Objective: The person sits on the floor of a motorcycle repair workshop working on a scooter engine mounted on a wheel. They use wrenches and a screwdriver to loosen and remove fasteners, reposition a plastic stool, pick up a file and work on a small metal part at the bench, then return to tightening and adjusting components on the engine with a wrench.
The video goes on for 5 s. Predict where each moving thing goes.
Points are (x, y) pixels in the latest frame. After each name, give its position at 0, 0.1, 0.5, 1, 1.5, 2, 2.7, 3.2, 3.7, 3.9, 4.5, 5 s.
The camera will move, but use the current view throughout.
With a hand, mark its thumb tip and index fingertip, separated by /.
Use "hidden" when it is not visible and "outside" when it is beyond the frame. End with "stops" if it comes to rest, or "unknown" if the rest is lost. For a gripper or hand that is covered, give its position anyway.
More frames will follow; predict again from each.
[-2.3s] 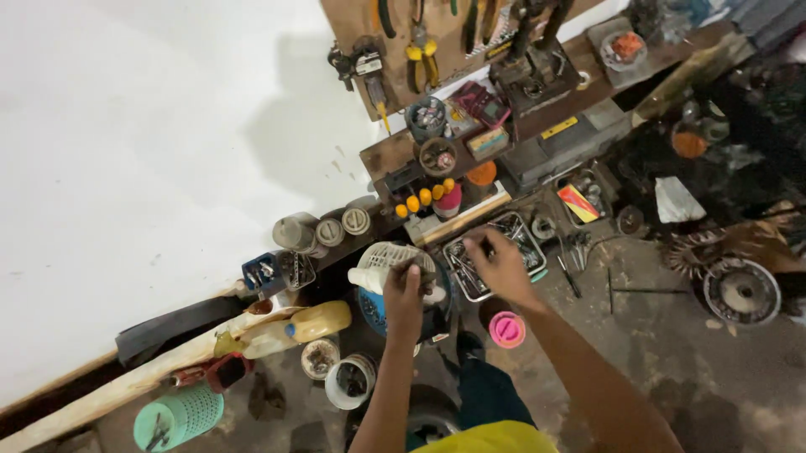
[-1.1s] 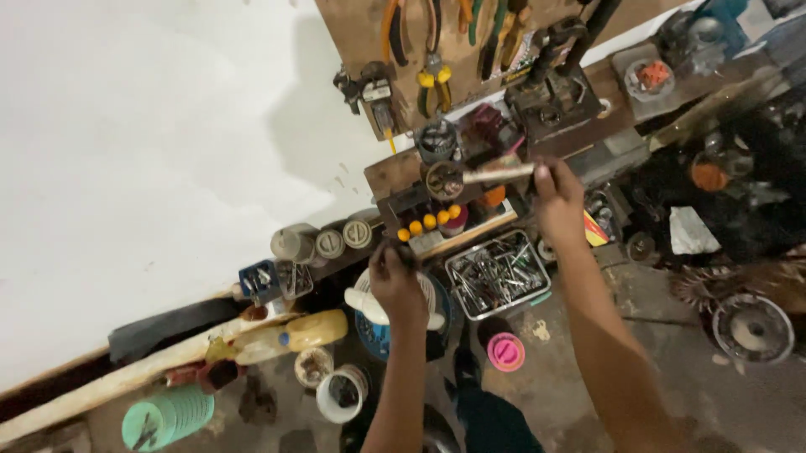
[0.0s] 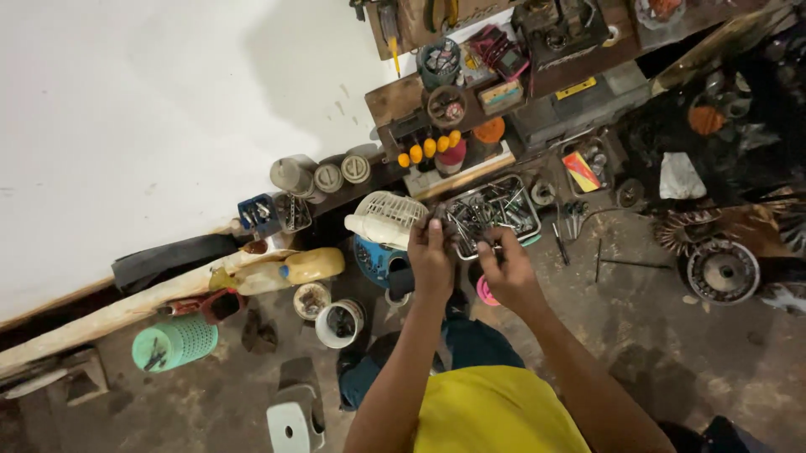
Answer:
white paint marker: hidden hidden hidden (496, 276) (543, 276) (599, 308) (630, 321) (623, 333) (617, 341) (614, 340) (661, 334) (652, 320)
small dark metal sleeve nuts: (438, 221) (437, 221) (428, 206) (458, 215) (488, 206) (493, 217) (504, 233) (511, 247) (514, 253) (515, 254) (513, 252) (512, 262)
left hand: (433, 221)/(432, 221) (431, 221)/(430, 222) (430, 213)/(432, 206) (443, 204)/(452, 203) (472, 207)/(484, 199) (479, 208)/(492, 198) (493, 217)/(505, 208) (504, 222)/(516, 216) (507, 223)/(520, 222) (509, 224)/(521, 223) (505, 224)/(521, 222) (511, 242)/(526, 238)
right hand: (483, 247)/(483, 240) (486, 244)/(483, 237) (467, 261)/(462, 267) (486, 290)/(497, 246) (544, 296)/(557, 255) (592, 296)/(586, 240) (571, 295)/(580, 268) (563, 309)/(576, 285) (554, 312)/(562, 287) (552, 307)/(560, 286) (590, 303)/(590, 279) (585, 299)/(588, 275)

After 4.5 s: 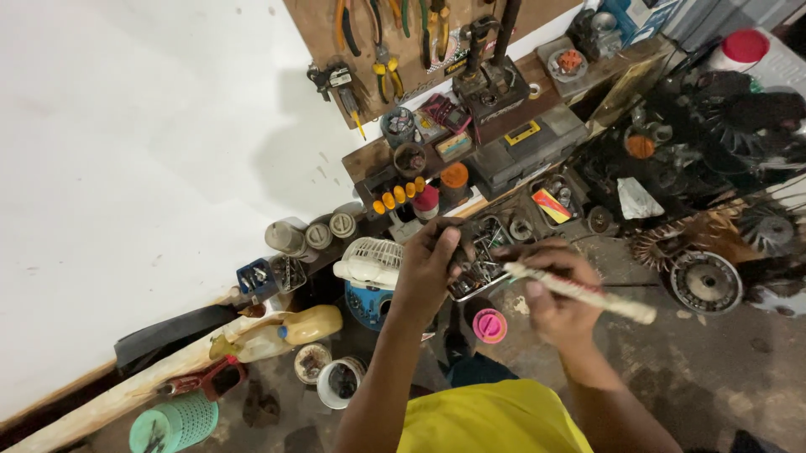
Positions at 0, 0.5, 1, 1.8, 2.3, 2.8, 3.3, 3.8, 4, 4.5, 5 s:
white paint marker: (579, 292) (574, 284) (572, 289) (571, 289) (573, 290) (573, 294) (578, 290) (608, 280) (590, 290) (525, 293) (549, 302)
small dark metal sleeve nuts: (461, 253) (463, 262) (465, 262) (465, 263) (465, 263) (464, 266) (466, 266) (464, 268) (458, 249) (431, 222) (440, 237)
left hand: (450, 229)/(464, 227) (457, 244)/(472, 240) (459, 246)/(473, 241) (462, 247)/(476, 242) (461, 248)/(475, 244) (461, 248)/(476, 246) (461, 249)/(478, 247) (459, 248)/(476, 245) (446, 234)/(463, 233) (415, 217)/(432, 209) (426, 231)/(442, 233)
right hand: (519, 276)/(518, 258) (517, 275)/(520, 257) (517, 283)/(522, 261) (517, 283)/(520, 264) (521, 280)/(523, 263) (519, 287)/(524, 268) (525, 282)/(528, 263) (555, 268)/(553, 251) (539, 277)/(539, 260) (480, 281)/(485, 268) (509, 287)/(516, 276)

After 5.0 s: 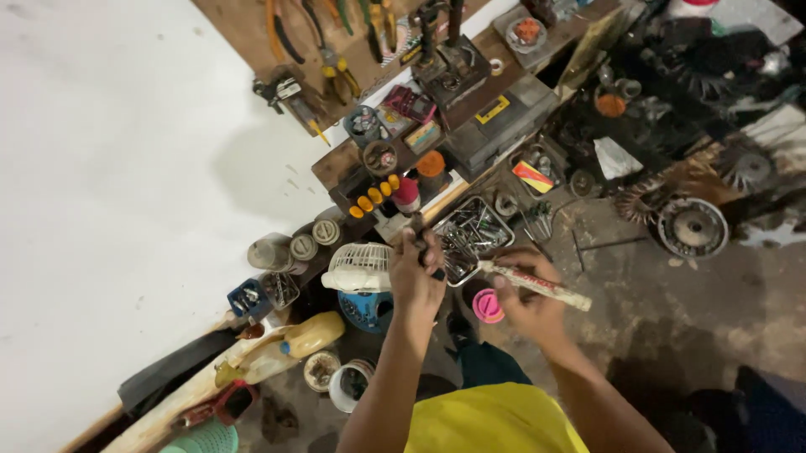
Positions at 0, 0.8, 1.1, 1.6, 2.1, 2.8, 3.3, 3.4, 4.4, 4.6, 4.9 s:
white paint marker: (535, 284) outside outside outside outside outside outside outside outside outside outside
small dark metal sleeve nuts: (418, 234) (421, 418) (339, 446) outside outside outside outside outside outside stops
left hand: (403, 230)/(419, 230) (420, 393)/(419, 414) (344, 415)/(345, 435) outside outside outside outside outside outside stops
right hand: (494, 276)/(500, 263) outside outside outside outside outside outside outside outside outside outside

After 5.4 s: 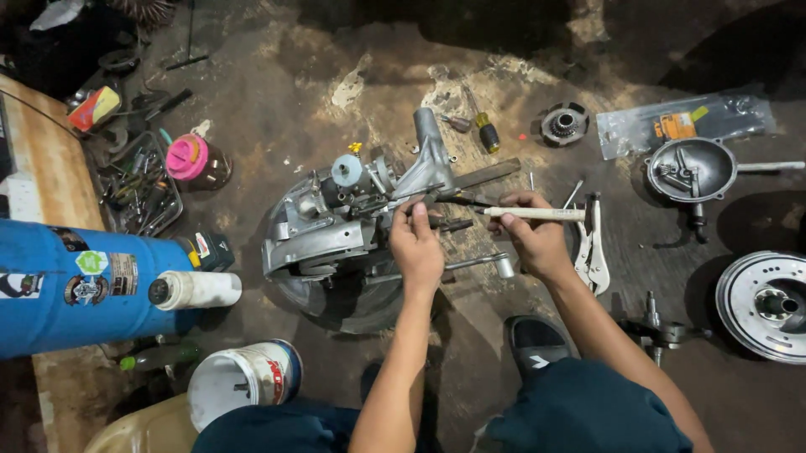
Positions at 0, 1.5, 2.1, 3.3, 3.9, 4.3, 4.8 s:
white paint marker: (535, 214) (506, 202) (504, 206) (503, 209) (507, 207) (526, 228) (522, 234)
small dark metal sleeve nuts: (440, 210) (436, 221) (437, 225) (436, 228) (439, 227) (432, 231) (434, 239)
left hand: (417, 206)/(424, 200) (410, 222)/(420, 215) (408, 224)/(418, 218) (407, 231)/(416, 224) (408, 230)/(418, 223) (408, 225)/(417, 218) (412, 224)/(419, 217)
right hand: (501, 220)/(502, 209) (480, 209)/(477, 205) (476, 212)/(474, 208) (476, 214)/(474, 208) (477, 211)/(474, 206) (493, 236)/(488, 231) (490, 246)/(487, 241)

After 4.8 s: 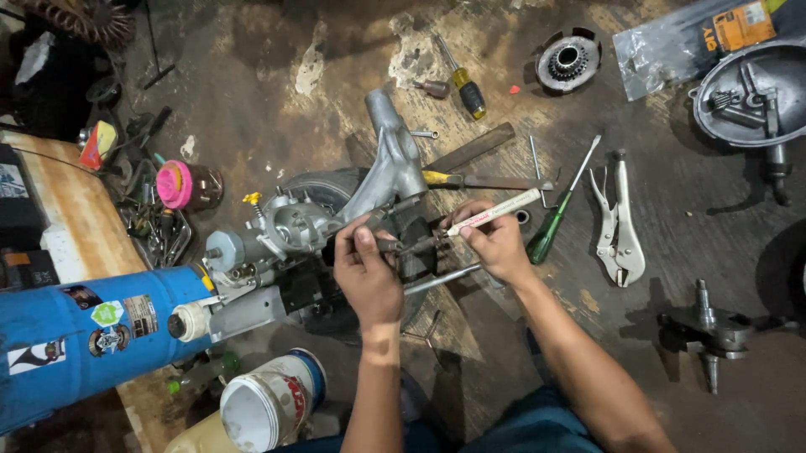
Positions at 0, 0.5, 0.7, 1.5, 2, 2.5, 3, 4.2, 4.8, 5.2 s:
white paint marker: (495, 211) (496, 221) (492, 219) (478, 227) (472, 224) hidden hidden (478, 344) (590, 185) (482, 262)
small dark metal sleeve nuts: (389, 240) (389, 244) (388, 245) (385, 246) (385, 247) (399, 232) (411, 194) (470, 203) (473, 203) (502, 206)
left hand: (360, 229)/(369, 218) (361, 232)/(372, 223) (360, 234)/(370, 224) (355, 236)/(366, 225) (354, 236)/(365, 224) (368, 217)/(390, 220) (373, 180)/(423, 199) (448, 181)/(461, 180) (464, 197)/(467, 191) (488, 203)/(485, 194)
right hand: (459, 233)/(457, 225) (459, 236)/(458, 229) (460, 235)/(459, 227) (457, 234)/(455, 228) (454, 232)/(456, 225) (503, 256)/(503, 239) (506, 288)/(513, 263) (544, 215)/(542, 215) (607, 192)/(632, 195) (516, 218)/(525, 201)

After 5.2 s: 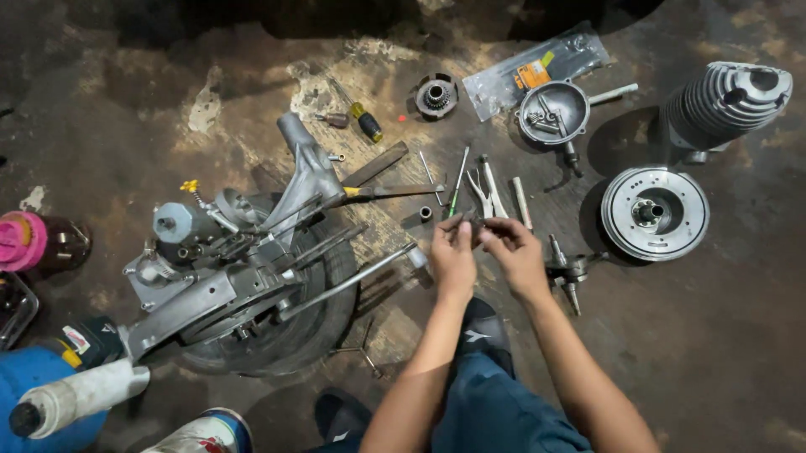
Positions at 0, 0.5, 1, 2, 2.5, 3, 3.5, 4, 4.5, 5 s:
small dark metal sleeve nuts: (474, 228) (473, 226) (484, 235) (474, 241) (484, 244) (490, 242) stops
left hand: (462, 225)/(458, 219) (464, 233)/(460, 226) (464, 236)/(465, 226) (479, 243)/(477, 235) (485, 244)/(483, 235) (486, 244)/(481, 235) (475, 246)/(474, 233) (464, 318)/(464, 308) (389, 258)/(388, 255) (386, 221)/(394, 230)
right hand: (487, 236)/(492, 223) (476, 235)/(483, 224) (479, 238)/(485, 229) (484, 253)/(491, 243) (488, 257)/(498, 245) (492, 256)/(500, 243) (502, 259)/(504, 230) (425, 222)/(427, 217) (401, 226)/(411, 227) (401, 225)/(403, 213)

